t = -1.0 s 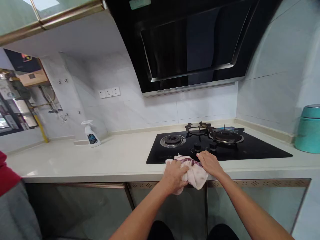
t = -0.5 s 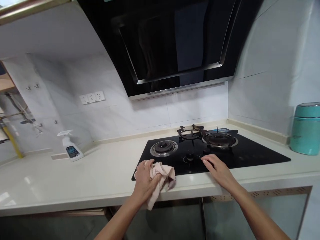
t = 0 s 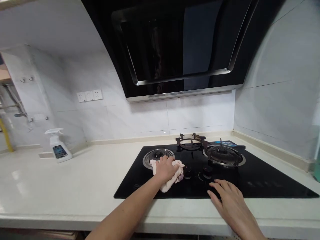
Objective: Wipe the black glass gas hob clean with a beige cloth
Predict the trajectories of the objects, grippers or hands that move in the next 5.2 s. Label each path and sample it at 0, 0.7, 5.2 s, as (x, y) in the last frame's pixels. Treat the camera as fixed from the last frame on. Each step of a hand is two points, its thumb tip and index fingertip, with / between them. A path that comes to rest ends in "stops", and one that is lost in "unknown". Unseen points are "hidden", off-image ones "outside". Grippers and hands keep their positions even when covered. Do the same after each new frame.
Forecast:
beige cloth with purple trim: (169, 173) (195, 154) (154, 150)
left hand: (178, 164)/(174, 160) (201, 151)/(195, 146) (156, 147)/(154, 145)

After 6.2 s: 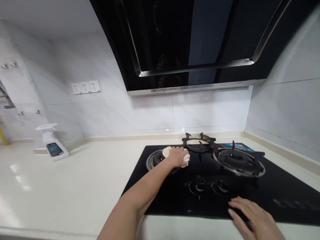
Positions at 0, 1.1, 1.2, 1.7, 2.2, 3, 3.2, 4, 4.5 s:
beige cloth with purple trim: (178, 157) (154, 183) (154, 183) (148, 182) (177, 178) (207, 212) (194, 207) (158, 193) (148, 198)
left hand: (187, 164)/(187, 156) (141, 163)/(141, 159) (136, 167)/(137, 165) (136, 173)/(138, 167) (137, 174)/(140, 168) (137, 173)/(140, 168) (137, 173)/(140, 168) (135, 179)/(140, 171) (134, 175)/(139, 171)
right hand: (231, 215)/(230, 206) (229, 212)/(226, 207) (216, 213)/(214, 208) (134, 198)/(138, 184) (165, 182)/(172, 174) (193, 216)/(199, 205) unknown

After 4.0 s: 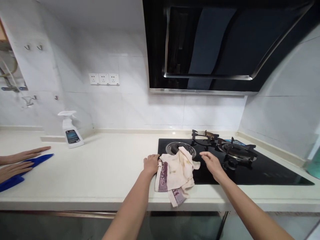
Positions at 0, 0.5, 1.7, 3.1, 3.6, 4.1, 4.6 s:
beige cloth with purple trim: (175, 175) (170, 177) (161, 152) (158, 157) (170, 152) (180, 148) (188, 145)
left hand: (159, 162)/(161, 156) (158, 159)/(160, 156) (156, 152)/(157, 148) (158, 152)/(160, 150) (162, 156)/(163, 156) stops
right hand: (201, 153)/(199, 154) (165, 170)/(166, 165) (155, 148)/(156, 146) (155, 152)/(152, 150) unknown

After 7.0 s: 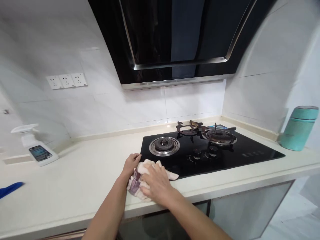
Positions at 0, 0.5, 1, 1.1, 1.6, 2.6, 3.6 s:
beige cloth with purple trim: (147, 179) (205, 169) (218, 169) (201, 173) (174, 160) (196, 145) (200, 143)
right hand: (141, 188)/(142, 181) (208, 174)/(204, 169) (215, 172)/(214, 168) (198, 177)/(196, 174) (174, 157)/(171, 152) (197, 148)/(192, 142) (204, 145)/(195, 143)

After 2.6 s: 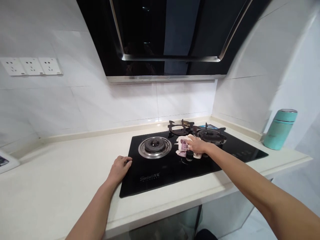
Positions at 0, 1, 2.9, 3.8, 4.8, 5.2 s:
beige cloth with purple trim: (188, 146) (192, 144) (240, 152) (162, 177) (138, 190) (199, 171)
right hand: (189, 150)/(184, 143) (196, 146)/(187, 144) (239, 154)/(235, 147) (165, 174)/(161, 171) (133, 203)/(135, 192) (206, 176)/(199, 169)

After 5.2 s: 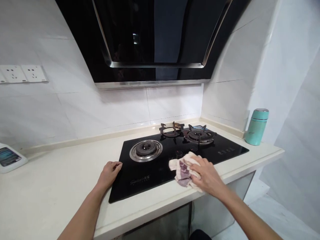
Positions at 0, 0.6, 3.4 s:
beige cloth with purple trim: (188, 171) (242, 150) (223, 177)
left hand: (121, 164)/(122, 165) (121, 164)/(122, 164) (224, 184)/(238, 178)
right hand: (194, 175)/(188, 169) (240, 149)/(241, 143) unknown

